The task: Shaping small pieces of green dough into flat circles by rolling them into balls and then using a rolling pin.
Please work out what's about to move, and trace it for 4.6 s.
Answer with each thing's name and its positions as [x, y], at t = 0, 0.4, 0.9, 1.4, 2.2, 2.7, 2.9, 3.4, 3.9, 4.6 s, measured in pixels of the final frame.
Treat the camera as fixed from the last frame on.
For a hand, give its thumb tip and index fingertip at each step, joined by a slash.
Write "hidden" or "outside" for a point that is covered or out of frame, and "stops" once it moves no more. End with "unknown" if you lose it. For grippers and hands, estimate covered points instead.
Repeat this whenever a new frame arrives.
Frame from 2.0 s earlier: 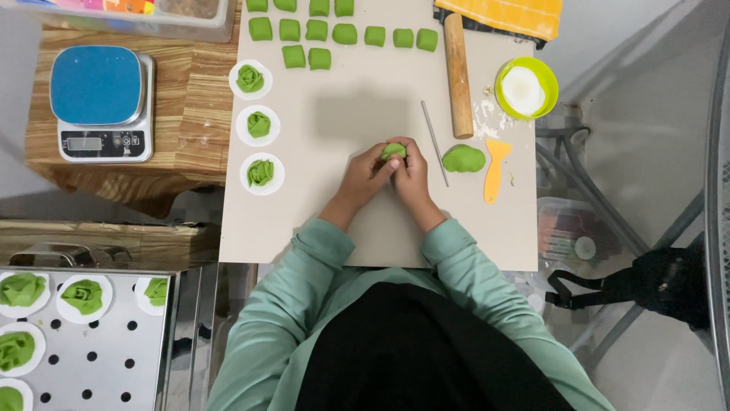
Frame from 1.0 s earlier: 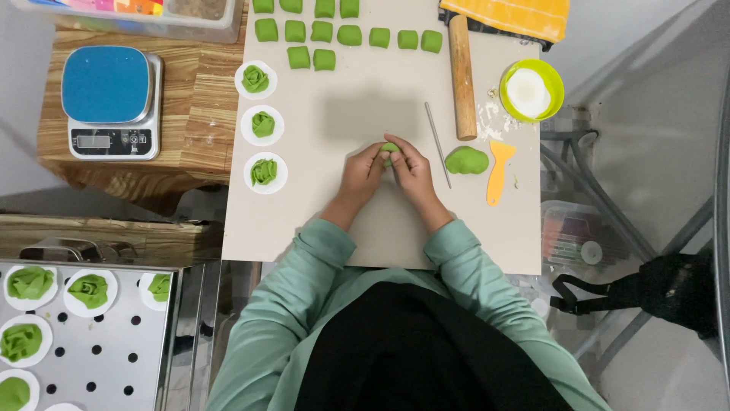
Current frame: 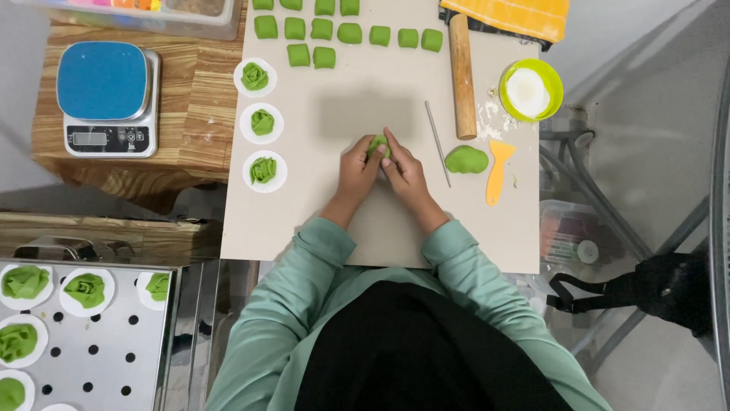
small green dough piece: [379, 145] [392, 146] [386, 147] [403, 146] [395, 144] [400, 147] [400, 147] [392, 148] [402, 146] [383, 144]
left hand: [380, 146]/[386, 143] [381, 149]/[387, 129] [383, 152]/[386, 134] [401, 165]/[403, 129] [385, 154]/[384, 126] [388, 154]/[396, 143] [389, 157]/[394, 140] [387, 148]/[389, 140] [395, 155]/[398, 142] [378, 147]/[385, 136]
right hand: [386, 161]/[387, 133] [402, 148]/[395, 130] [386, 156]/[387, 137] [402, 147]/[399, 128] [403, 147]/[396, 132] [398, 148]/[394, 131] [399, 146]/[395, 130] [386, 162]/[395, 129] [411, 149]/[401, 134] [378, 162]/[391, 126]

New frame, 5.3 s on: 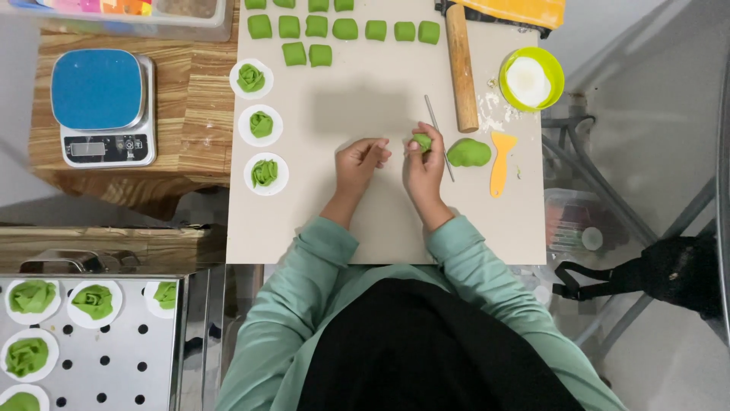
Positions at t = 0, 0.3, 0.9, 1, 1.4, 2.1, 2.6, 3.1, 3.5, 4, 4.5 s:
small green dough piece: [421, 143] [419, 149] [414, 150] [413, 150] [410, 151] [416, 156] [420, 159] [415, 162] [412, 165] [408, 169] [415, 151]
left hand: [380, 143]/[386, 141] [376, 139]/[383, 142] [366, 137]/[382, 142] [366, 137]/[382, 142] [366, 136]/[381, 142] [365, 137]/[380, 142] [384, 144]/[386, 150] [378, 139]/[386, 147] stops
right hand: [416, 142]/[423, 125] [407, 141]/[403, 136] [405, 149]/[408, 181] [411, 146]/[410, 179] [399, 150]/[401, 138] [410, 146]/[403, 177] [410, 146]/[408, 159] [396, 148]/[391, 160] [401, 149]/[406, 178] [387, 158]/[391, 172] [410, 142]/[408, 143]

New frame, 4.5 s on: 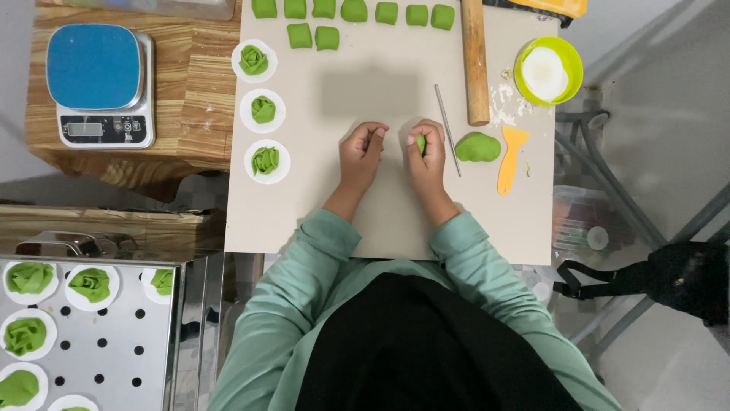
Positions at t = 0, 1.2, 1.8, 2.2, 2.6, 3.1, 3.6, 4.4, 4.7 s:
small green dough piece: [421, 144] [412, 162] [416, 150] [414, 143] [411, 136] [404, 143] [375, 129] [364, 130] [358, 139]
left hand: [378, 130]/[387, 129] [379, 131]/[387, 130] [378, 129]/[388, 129] [378, 129]/[388, 129] [388, 132]/[393, 142] [404, 148]/[408, 131] [377, 128]/[383, 117] [368, 128]/[365, 108] [371, 126]/[378, 138]
right hand: [416, 134]/[414, 135] [392, 144]/[409, 172] [401, 139]/[396, 142] [402, 140]/[405, 170] [411, 136]/[411, 117] [408, 139]/[408, 126] [405, 136]/[398, 125] stops

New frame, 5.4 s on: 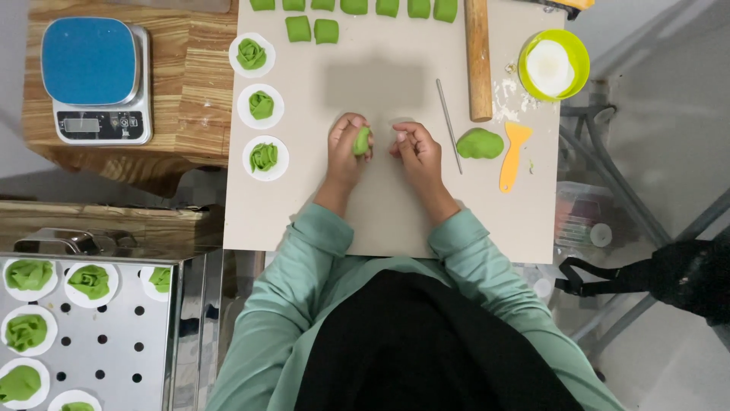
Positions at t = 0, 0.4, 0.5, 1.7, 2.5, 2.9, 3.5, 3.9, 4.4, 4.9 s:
small green dough piece: [362, 140] [356, 142] [349, 149] hidden [363, 139] [364, 138] stops
left hand: [359, 118]/[365, 123] [345, 113]/[359, 130] [329, 111]/[351, 145] [324, 112]/[345, 151] [384, 134]/[380, 142] [380, 127]/[378, 149] [385, 139]/[377, 121] [381, 133]/[382, 121] [351, 115]/[357, 153] [369, 125]/[370, 116]

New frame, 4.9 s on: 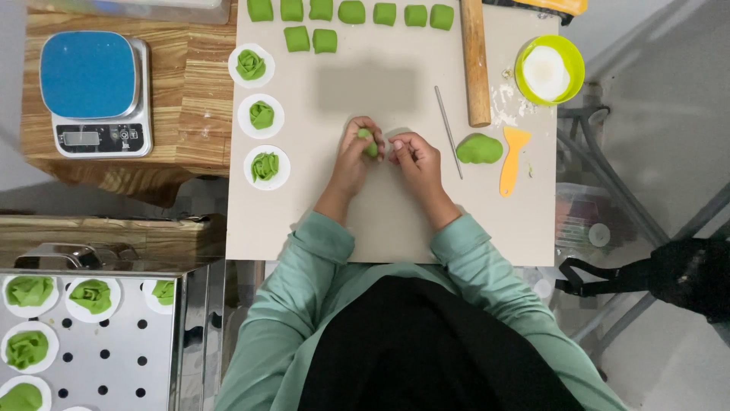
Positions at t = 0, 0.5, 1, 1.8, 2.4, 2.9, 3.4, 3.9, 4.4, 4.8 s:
small green dough piece: [367, 142] [366, 154] [369, 149] [374, 140] [378, 137] [380, 129] [386, 132] [388, 135] stops
wooden rolling pin: [476, 59] [476, 59] [476, 59] [476, 48] [492, 11] outside stops
left hand: [372, 134]/[372, 125] [370, 126]/[378, 144] [365, 131]/[363, 162] [389, 145]/[378, 133] [381, 124]/[395, 130] [387, 139]/[385, 119] [392, 140]/[392, 114] [392, 142]/[391, 118] [392, 141]/[390, 117] [395, 147]/[390, 125]
right hand: [399, 141]/[391, 141] [400, 142]/[390, 141] [398, 142]/[389, 143] [461, 94]/[482, 74] [486, 64]/[500, 32] [475, 23]/outside [484, 102]/[502, 78] [472, 110]/[497, 98] [461, 120]/[487, 106] [478, 109]/[476, 87]

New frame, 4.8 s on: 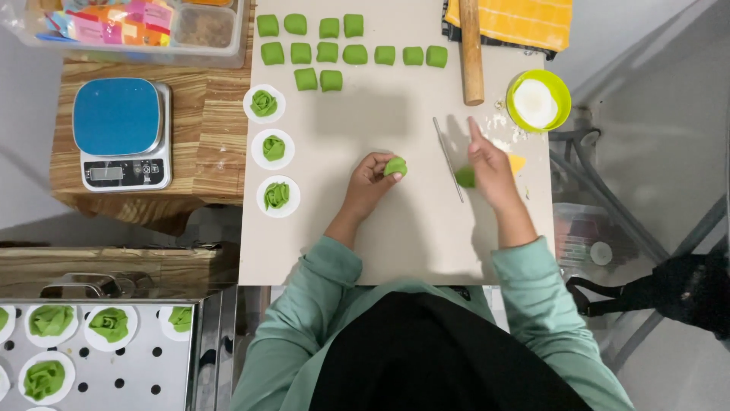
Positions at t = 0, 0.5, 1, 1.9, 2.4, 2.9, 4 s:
small green dough piece: [395, 167] [398, 178] [408, 173] [403, 174] [407, 174] [410, 171] [398, 173]
left hand: [399, 176]/[394, 155] [411, 184]/[396, 156] [406, 182]/[401, 155] [404, 178]/[396, 158] [399, 174]/[398, 166] [409, 184]/[408, 163] [394, 175]/[401, 156]
right hand: [475, 141]/[472, 121] [405, 168]/[396, 157] [410, 174]/[408, 159] [411, 180]/[414, 164] [412, 178]/[414, 165] [418, 176]/[418, 166] [399, 189]/[410, 160]

